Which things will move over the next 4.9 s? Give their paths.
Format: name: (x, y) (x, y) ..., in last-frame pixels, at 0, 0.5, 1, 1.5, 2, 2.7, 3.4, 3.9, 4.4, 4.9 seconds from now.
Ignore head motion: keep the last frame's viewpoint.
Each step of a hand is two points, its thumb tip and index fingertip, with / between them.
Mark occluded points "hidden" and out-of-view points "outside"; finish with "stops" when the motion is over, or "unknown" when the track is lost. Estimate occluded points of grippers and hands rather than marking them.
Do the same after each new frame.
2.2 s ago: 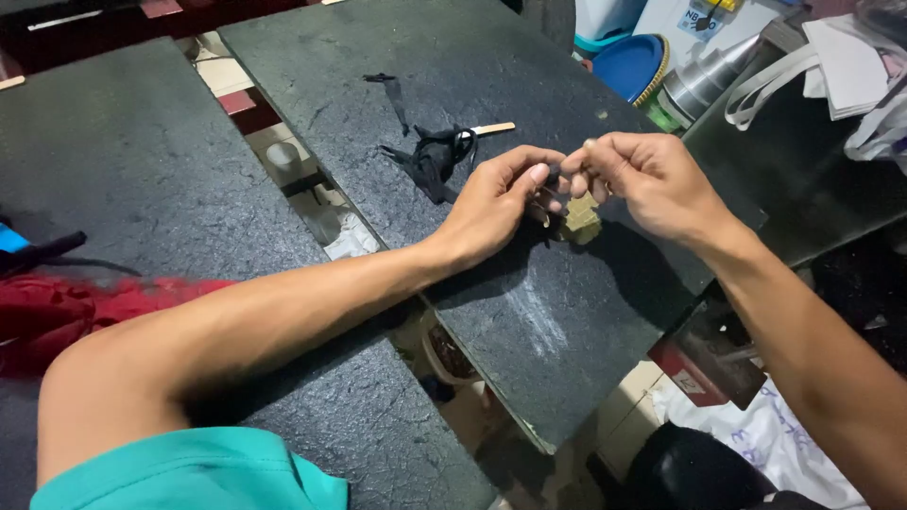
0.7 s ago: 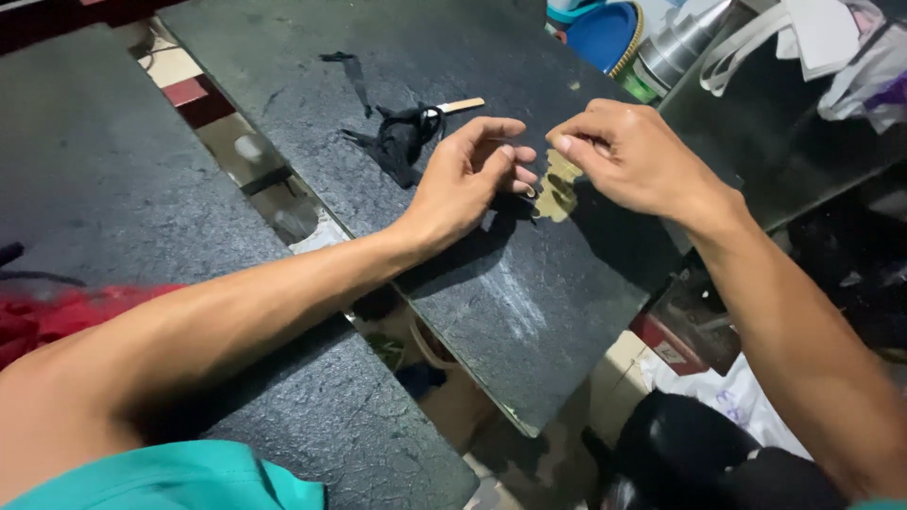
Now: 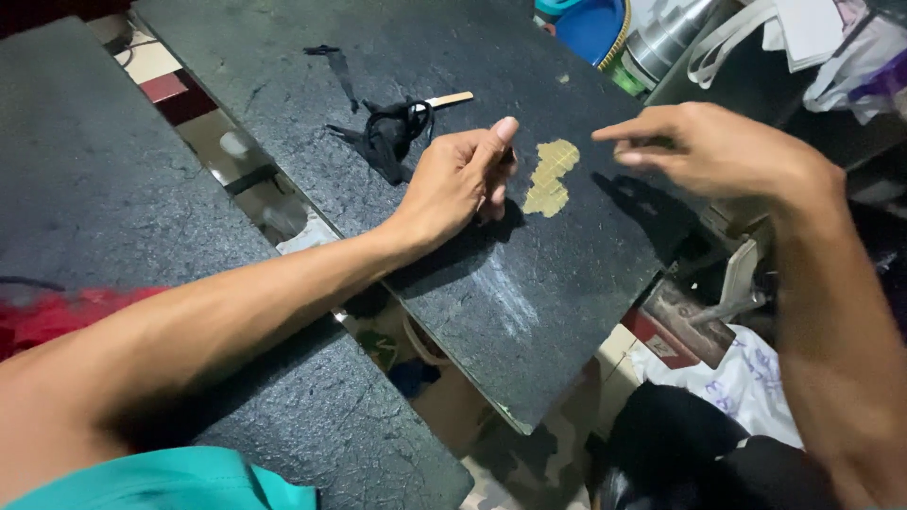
small dark ball of residue: hidden hidden (507, 154) (506, 158) (507, 157) (509, 155) (510, 153) (500, 149) (479, 139) hidden
left hand: (511, 121)/(506, 180) (510, 112)/(510, 184) (512, 114)/(510, 184) (512, 116)/(512, 184) (509, 115)/(510, 183) (511, 117)/(511, 186) (509, 131)/(524, 149) (495, 150)/(518, 140) (464, 139)/(496, 125) (464, 135)/(494, 120)
right hand: (624, 165)/(594, 138) (587, 162)/(570, 151) (591, 146)/(582, 157) (593, 138)/(586, 159) (592, 143)/(582, 159) (603, 134)/(586, 150) (595, 153)/(576, 153) (582, 172)/(574, 163) (584, 163)/(572, 162) (555, 173)/(532, 170)

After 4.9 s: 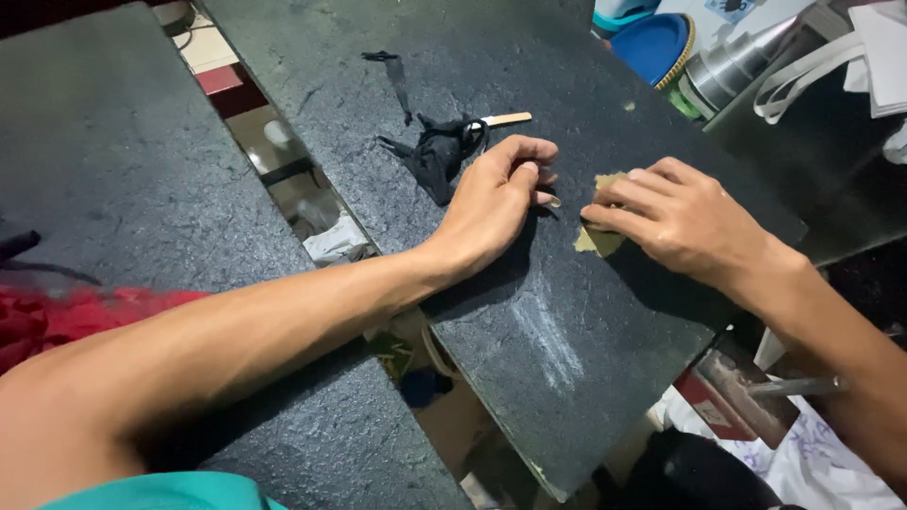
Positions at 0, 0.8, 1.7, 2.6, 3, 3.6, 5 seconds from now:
left hand: (525, 166)/(557, 152) (533, 167)/(555, 152) (544, 165)/(562, 155) (548, 169)/(566, 159) (547, 170)/(565, 160) (549, 172)/(566, 159) (580, 180)/(592, 163)
right hand: (616, 214)/(591, 208) (610, 199)/(595, 205) (586, 200)/(599, 215) (577, 210)/(591, 218) (577, 203)/(599, 215) (614, 159)/(609, 181) (657, 151)/(645, 168)

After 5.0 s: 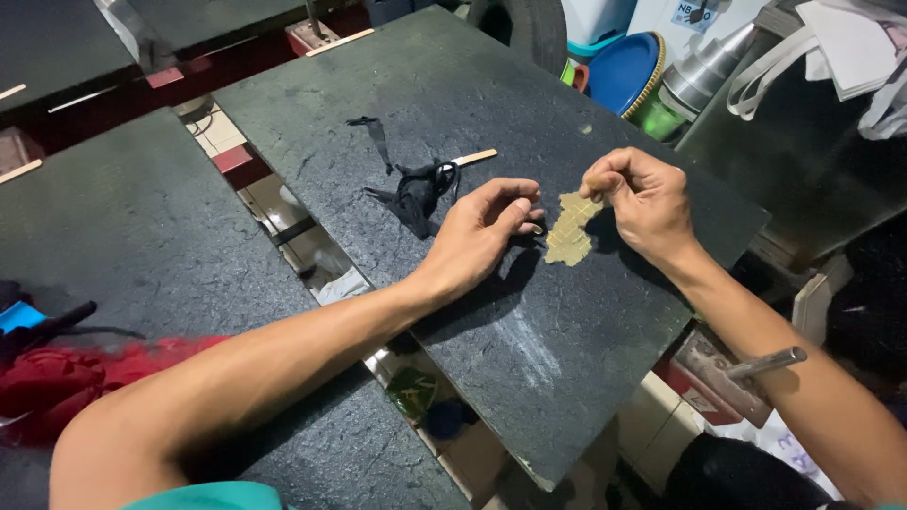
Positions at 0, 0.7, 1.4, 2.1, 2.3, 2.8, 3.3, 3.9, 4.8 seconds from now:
small dark ball of residue: hidden (524, 201) (509, 193) (494, 188) stops
left hand: (526, 199)/(538, 184) (542, 219)/(545, 178) (506, 187)/(519, 165) (479, 175)/(506, 169) stops
right hand: (592, 166)/(587, 181) (583, 200)/(544, 185) (594, 157)/(586, 145) (567, 187)/(563, 189) (563, 188)/(563, 190) (563, 190)/(567, 194) (554, 193)/(559, 198) (554, 189)/(567, 205) (551, 197)/(563, 206)

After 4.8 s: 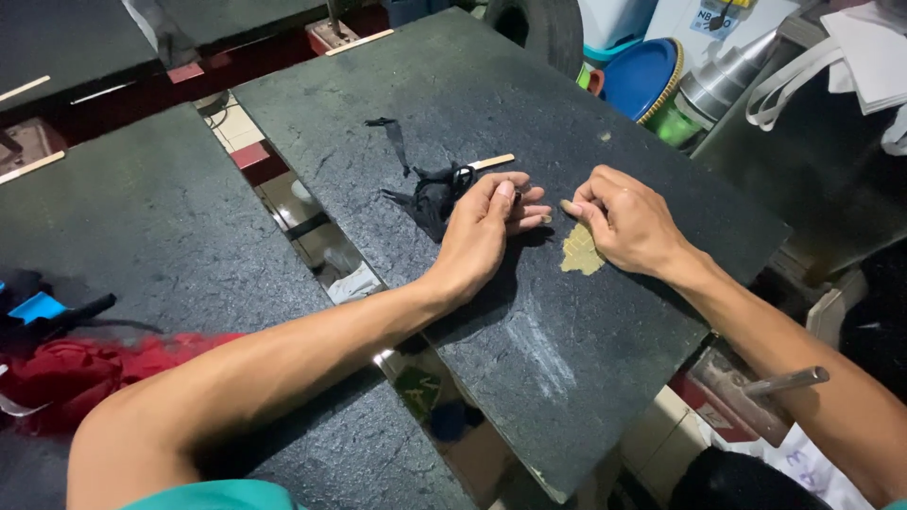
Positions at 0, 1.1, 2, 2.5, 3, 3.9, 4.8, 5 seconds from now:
small dark ball of residue: (516, 197) hidden hidden (543, 202) (530, 200) (515, 192) stops
left hand: (504, 183)/(529, 178) (510, 186)/(528, 177) (555, 209)/(554, 190) (539, 198)/(548, 180) (524, 192)/(548, 176) (502, 174)/(530, 188) (497, 179)/(522, 180) (494, 177)/(515, 173)
right hand: (570, 205)/(582, 214) (603, 180)/(591, 198) (603, 201)/(561, 206) (595, 201)/(571, 186) (592, 202)/(577, 187) (551, 310)/(536, 298) (578, 291)/(573, 280) (622, 269)/(610, 247)

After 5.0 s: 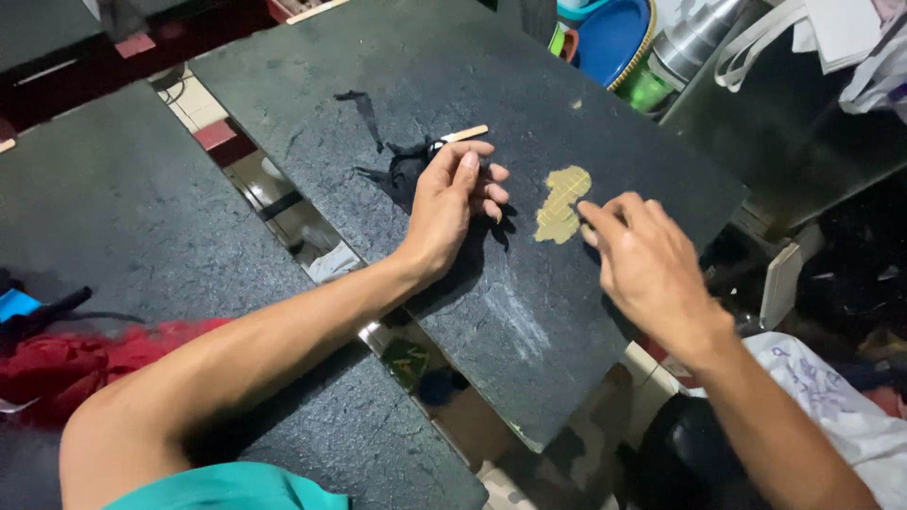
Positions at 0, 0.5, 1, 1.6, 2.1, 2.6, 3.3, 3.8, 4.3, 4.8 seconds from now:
small dark ball of residue: (483, 169) (487, 167) (497, 170) (506, 174) (534, 199) (538, 209) (494, 173) (531, 199) (518, 188) (491, 167)
left hand: (468, 154)/(487, 149) (474, 157)/(493, 146) (487, 160)/(506, 153) (507, 175)/(514, 152) (543, 218)/(547, 180) (536, 201)/(548, 190) (485, 168)/(504, 154) (541, 206)/(552, 180) (513, 177)/(534, 163) (478, 152)/(505, 171)
right hand: (591, 239)/(580, 218) (553, 246)/(547, 234) (556, 230)/(561, 248) (599, 194)/(571, 213) (581, 214)/(546, 213) (587, 216)/(544, 204) (572, 220)/(558, 223) (572, 216)/(541, 206) (598, 212)/(585, 185) (546, 245)/(539, 229)

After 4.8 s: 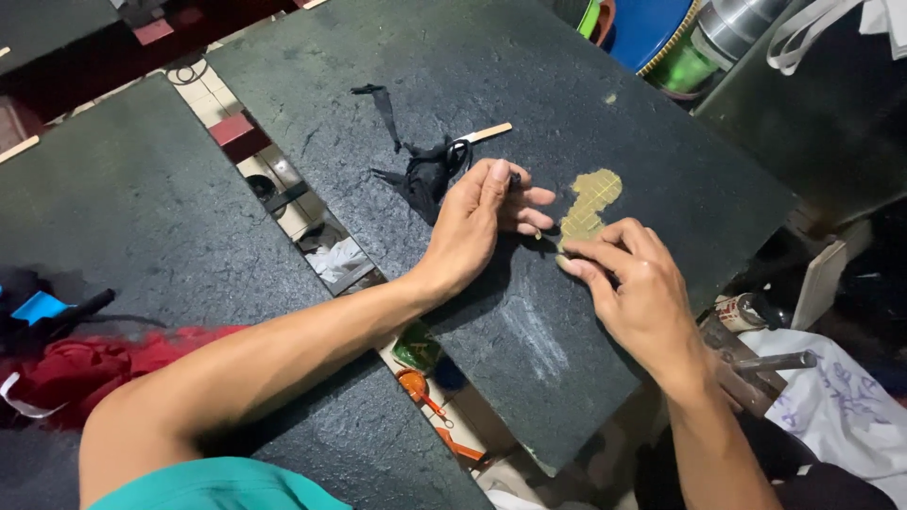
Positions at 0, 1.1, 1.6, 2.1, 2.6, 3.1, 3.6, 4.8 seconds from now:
small dark ball of residue: (513, 178) (518, 182) (549, 203) (565, 224) (566, 226) (565, 224) (565, 225) (565, 215)
left hand: (499, 164)/(528, 182) (508, 169)/(531, 172) (546, 201)/(558, 176) (570, 249)/(575, 201) (572, 238)/(576, 208) (570, 232)/(577, 211) (569, 230)/(576, 205) (557, 211)/(579, 191)
right hand: (568, 263)/(561, 245) (581, 250)/(582, 271) (620, 227)/(592, 248) (622, 234)/(585, 236) (622, 239)/(580, 229) (616, 235)/(577, 221) (612, 233)/(581, 220) (637, 221)/(601, 212)

